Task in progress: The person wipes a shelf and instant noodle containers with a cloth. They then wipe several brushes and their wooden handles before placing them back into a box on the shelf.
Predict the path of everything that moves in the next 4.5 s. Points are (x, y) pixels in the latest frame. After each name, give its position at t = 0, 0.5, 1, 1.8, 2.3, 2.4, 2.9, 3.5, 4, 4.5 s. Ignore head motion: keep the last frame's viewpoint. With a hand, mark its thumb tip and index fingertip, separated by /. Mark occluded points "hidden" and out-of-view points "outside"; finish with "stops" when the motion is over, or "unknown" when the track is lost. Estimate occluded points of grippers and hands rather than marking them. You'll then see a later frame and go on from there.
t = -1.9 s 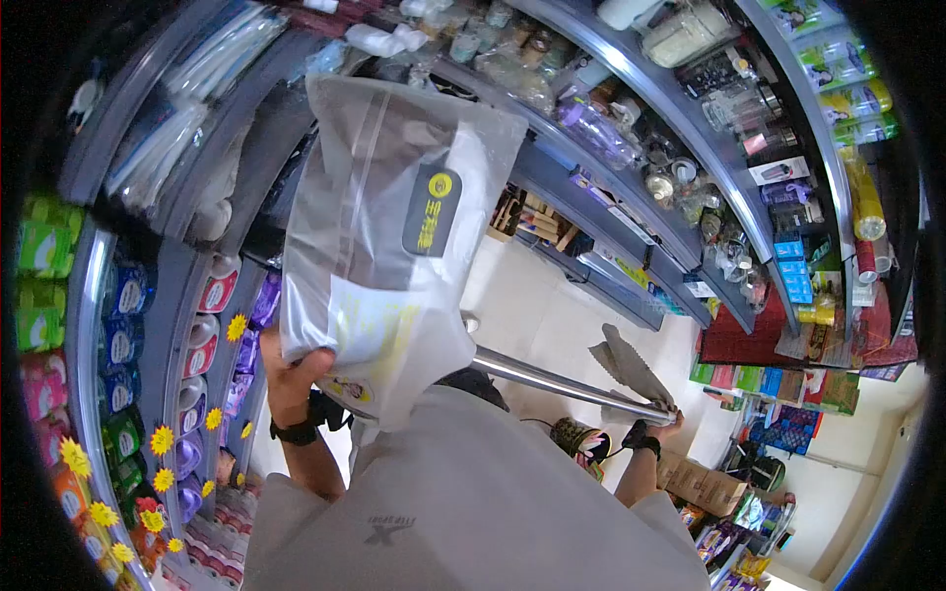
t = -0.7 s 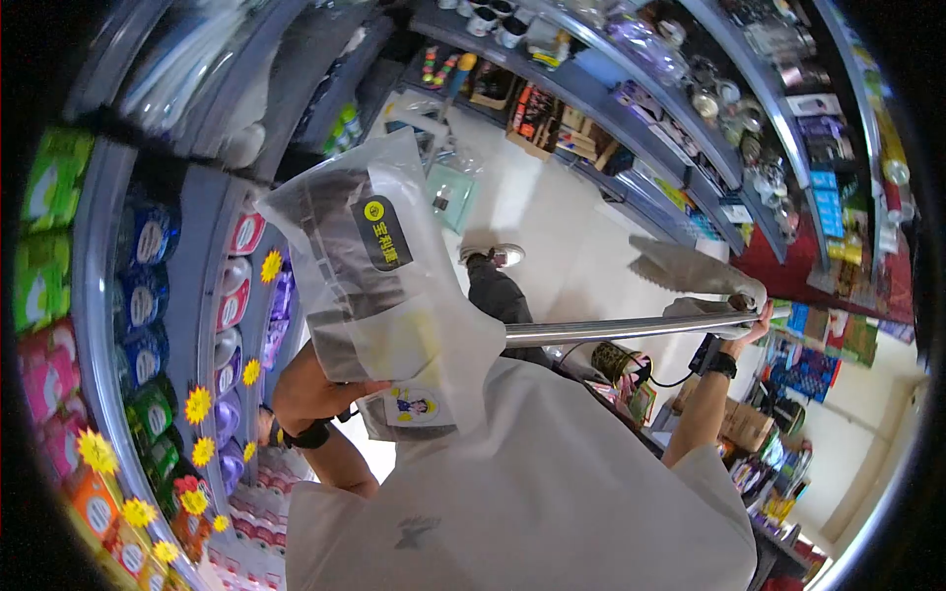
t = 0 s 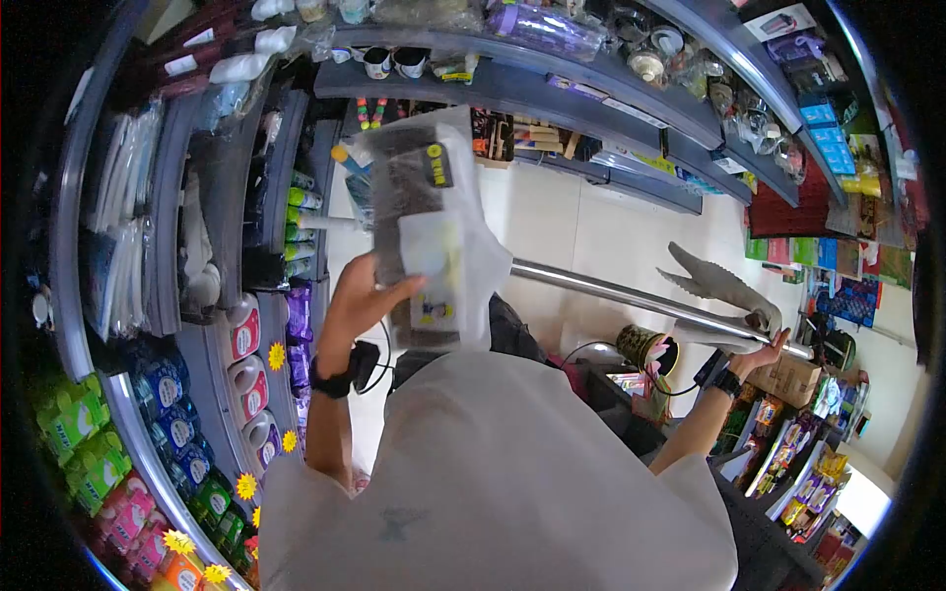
metal-handled broom with plastic-wrapped head: (591, 287) (610, 202) (460, 223) (390, 213) (426, 205) (432, 202) (427, 207) (359, 208) stops
gray cleaning cloth: (720, 290) (633, 217) (420, 194) (409, 207) (440, 203) (447, 199) (447, 189) (377, 192) (361, 198) (380, 206)
mint green long-handled dustpan: (421, 234) (421, 234) (396, 240) (405, 229) (414, 219) (414, 220) (417, 221) (407, 231) stops
left hand: (420, 285)/(409, 253) (380, 227)/(366, 183) (361, 232)/(367, 212) (348, 237)/(350, 230) (408, 239)/(403, 233) (414, 237)/(410, 230) (416, 230)/(412, 223) (401, 240)/(409, 224) (326, 240)/(332, 213) (321, 226)/(322, 219)
right hand: (780, 332)/(781, 318) (642, 189)/(639, 186) (452, 218)/(463, 216) (407, 238)/(424, 233) (426, 226)/(450, 220) (429, 222)/(453, 216) (428, 232)/(438, 215) (356, 235)/(372, 218) (365, 242)/(382, 228) (382, 232)/(397, 223)

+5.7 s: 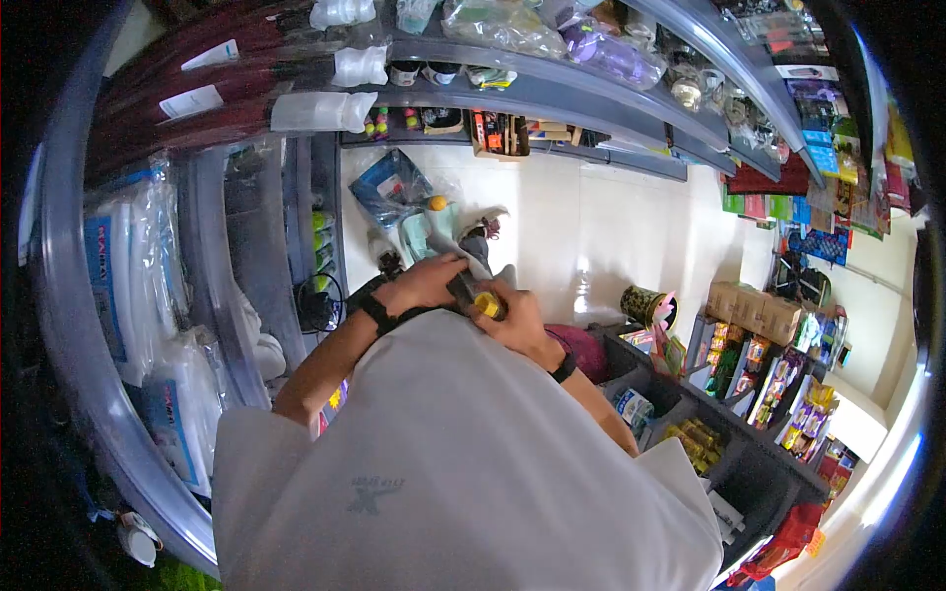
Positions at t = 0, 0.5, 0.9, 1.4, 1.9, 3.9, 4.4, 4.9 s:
metal-handled broom with plastic-wrapped head: (464, 281) (436, 276) (439, 285) (455, 339) (434, 369) (415, 340) (439, 331) (420, 347)
gray cleaning cloth: (488, 278) (477, 281) (483, 274) (468, 301) hidden hidden (488, 302) (439, 323)
left hand: (454, 301)/(464, 267) (457, 321)/(466, 302) (491, 319)/(477, 310) (504, 368)/(493, 356) (503, 382)/(501, 371) (481, 345)/(477, 334) (511, 347)/(504, 336) (501, 376)/(500, 343)
right hand: (474, 312)/(480, 286) (521, 314)/(508, 300) (501, 280)/(491, 289) (483, 307)/(476, 317) unknown

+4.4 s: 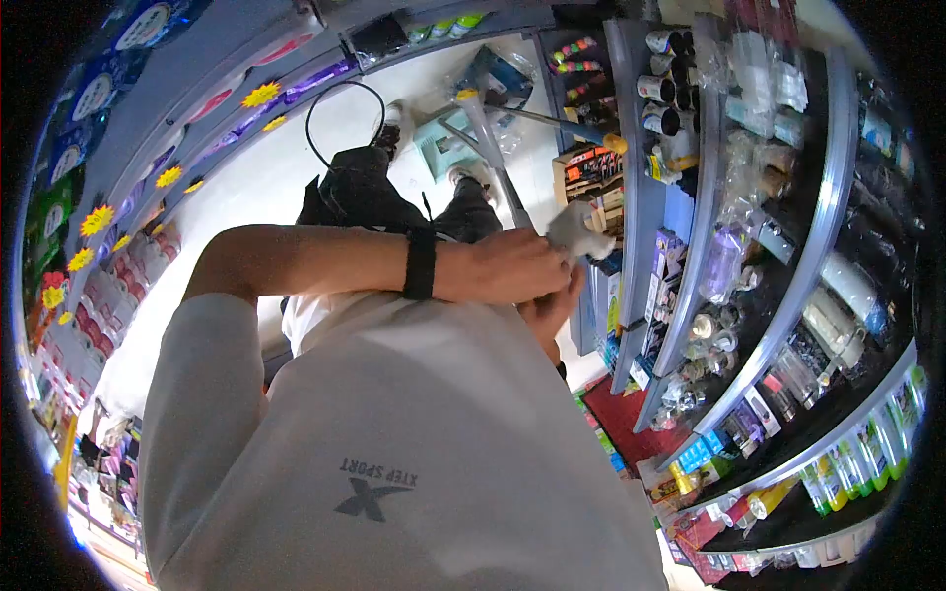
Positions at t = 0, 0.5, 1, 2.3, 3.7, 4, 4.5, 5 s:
metal-handled broom with plastic-wrapped head: (506, 188) (484, 170) (520, 196) (486, 186) (490, 186) (487, 183) (492, 168) (500, 177)
gray cleaning cloth: (576, 235) (482, 183) (524, 221) (491, 191) (485, 219) (479, 216) (485, 200) (486, 199)
mint green long-handled dustpan: (446, 145) (446, 145) (459, 162) (457, 127) (447, 129) (434, 132) (438, 122) (435, 120)
left hand: (533, 281)/(539, 267) (505, 290)/(540, 267) (474, 137)/(491, 131) (479, 142)/(480, 139) (480, 165)/(485, 162) (473, 167)/(477, 164) (467, 151)/(473, 146) (469, 149)/(472, 144)
right hand: (528, 271)/(556, 249) (522, 262)/(536, 248) (551, 247)/(561, 246) (510, 205)/(523, 214) (508, 195)/(522, 197) (507, 198)/(510, 191) (507, 186)/(511, 173) (508, 188)/(510, 176)

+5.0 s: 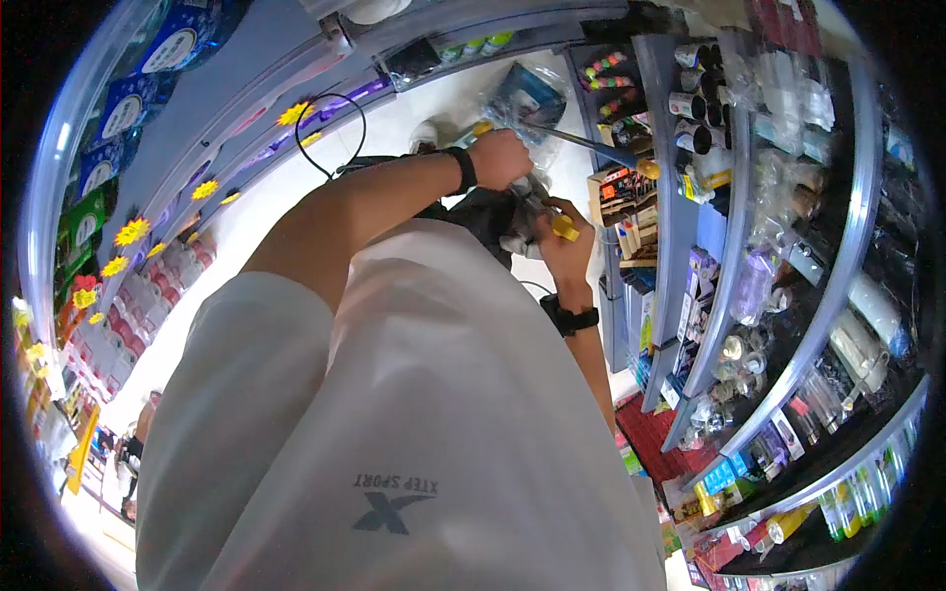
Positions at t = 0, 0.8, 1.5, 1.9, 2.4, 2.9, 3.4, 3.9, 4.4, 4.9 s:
metal-handled broom with plastic-wrapped head: (535, 204) (518, 163) (514, 178) (533, 174) (559, 197) (525, 202) (556, 206) (487, 175) (439, 174) (455, 187)
gray cleaning cloth: (522, 226) (512, 203) (561, 243) (600, 271) (574, 222) (551, 253) (572, 258) (500, 204) (468, 191) (485, 175)
mint green long-handled dustpan: (470, 137) (507, 152) (537, 165) (550, 189) (551, 177) (535, 178) (551, 184) (568, 202) (567, 205) (564, 193)
left hand: (505, 174)/(507, 169) (484, 154)/(489, 145) (487, 166)/(489, 158) (495, 180)/(503, 160) (493, 182)/(499, 169) (474, 184)/(475, 180) (486, 181)/(491, 175) (471, 176)/(472, 175) (456, 213)/(455, 198) (434, 221)/(444, 206)
right hand: (543, 215)/(545, 203) (521, 176)/(527, 165) (567, 270)/(573, 256) (586, 284)/(583, 283) (523, 205)/(540, 228) (488, 241)/(504, 246) (514, 224)/(526, 240) (490, 191)/(483, 181) (433, 175)/(436, 176) (462, 186)/(457, 189)

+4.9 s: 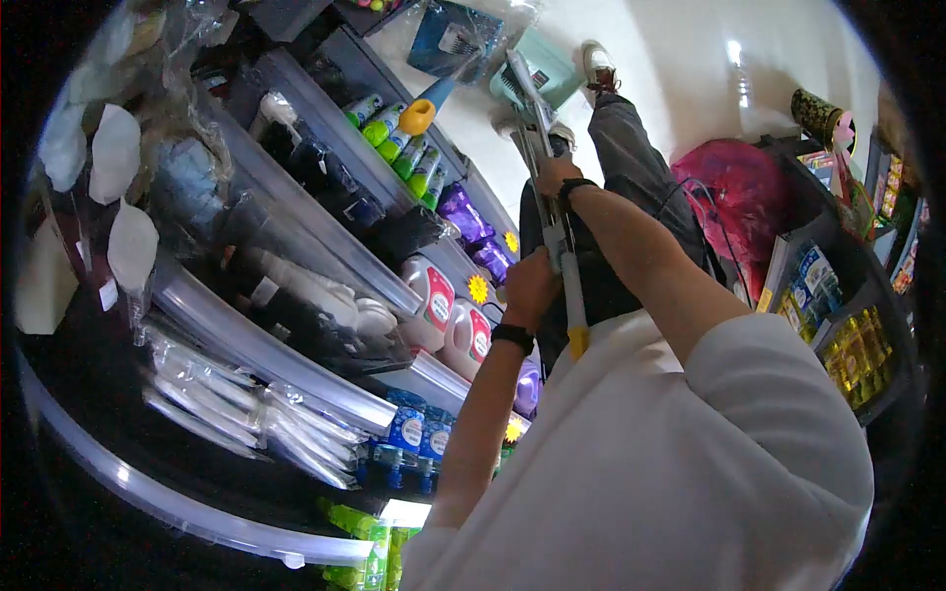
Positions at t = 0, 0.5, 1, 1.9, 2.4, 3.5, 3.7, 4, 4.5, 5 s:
metal-handled broom with plastic-wrapped head: (545, 185) (536, 185) (533, 184) (542, 215) (542, 205) (528, 219) (529, 220) (543, 212) (544, 208) (549, 206)
gray cleaning cloth: (532, 145) (516, 153) (515, 147) (551, 143) (536, 158) (541, 143) (544, 144) (525, 178) (506, 176) (527, 144)
left hand: (556, 274)/(544, 263) (540, 258)/(521, 253) (540, 256)/(520, 244) (552, 269)/(534, 257) (558, 271)/(536, 263) (531, 265)/(517, 262) (533, 265)/(518, 264) (544, 266)/(528, 265) (531, 253)/(515, 245) (528, 253)/(518, 247)
right hand: (544, 180)/(549, 177) (538, 180)/(541, 174) (522, 163)/(531, 161) (537, 182)/(543, 180) (530, 171)/(539, 177) (519, 173)/(527, 174) (522, 181)/(530, 179) (526, 181)/(539, 184) (525, 154)/(518, 166) (513, 167)/(531, 164)

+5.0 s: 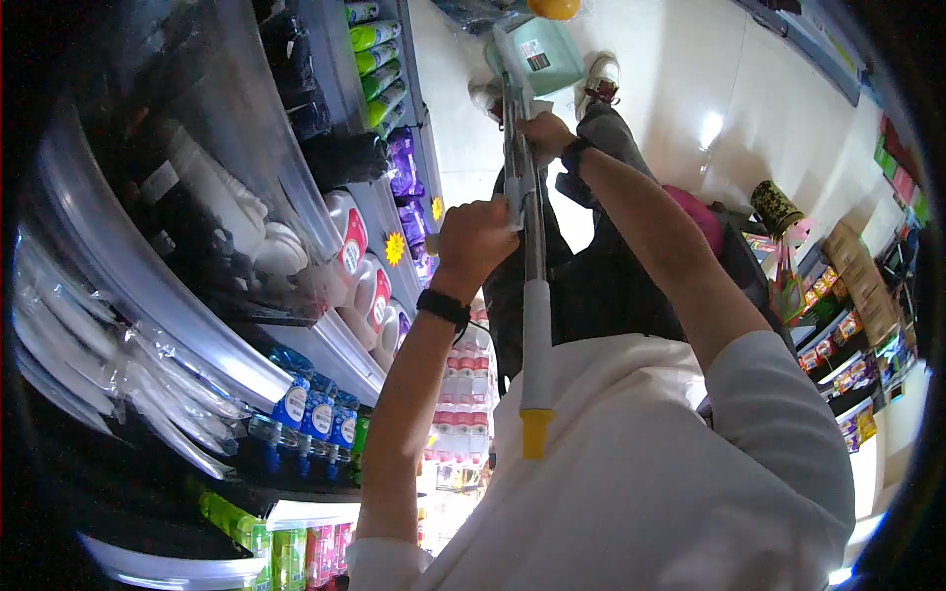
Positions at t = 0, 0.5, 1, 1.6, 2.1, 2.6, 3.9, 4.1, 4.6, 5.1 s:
metal-handled broom with plastic-wrapped head: (526, 185) (533, 189) (518, 181) (524, 154) (578, 169) (631, 342) hidden hidden hidden hidden
gray cleaning cloth: (532, 114) (514, 135) (533, 102) (584, 119) (780, 148) (690, 306) (806, 402) (829, 375) (890, 328) (897, 329)
mint green long-handled dustpan: (537, 56) (537, 58) (540, 58) (543, 50) (551, 56) (556, 48) (556, 48) (556, 48) hidden hidden
left hand: (508, 227)/(499, 218) (510, 228)/(503, 218) (517, 228)/(506, 218) (492, 215)/(477, 205) (543, 218)/(515, 163) (578, 373)/(600, 333) (796, 394)/(813, 389) (827, 369)/(829, 361) (901, 308)/(903, 299) (899, 306)/(899, 300)
right hand: (508, 130)/(523, 135) (516, 123)/(522, 135) (511, 117)/(525, 124) (606, 130)/(616, 141) (766, 174)/(757, 172) (676, 324)/(669, 320) (796, 425)/(799, 413) (825, 394)/(826, 385) (877, 346)/(880, 340) (890, 338)/(892, 343)

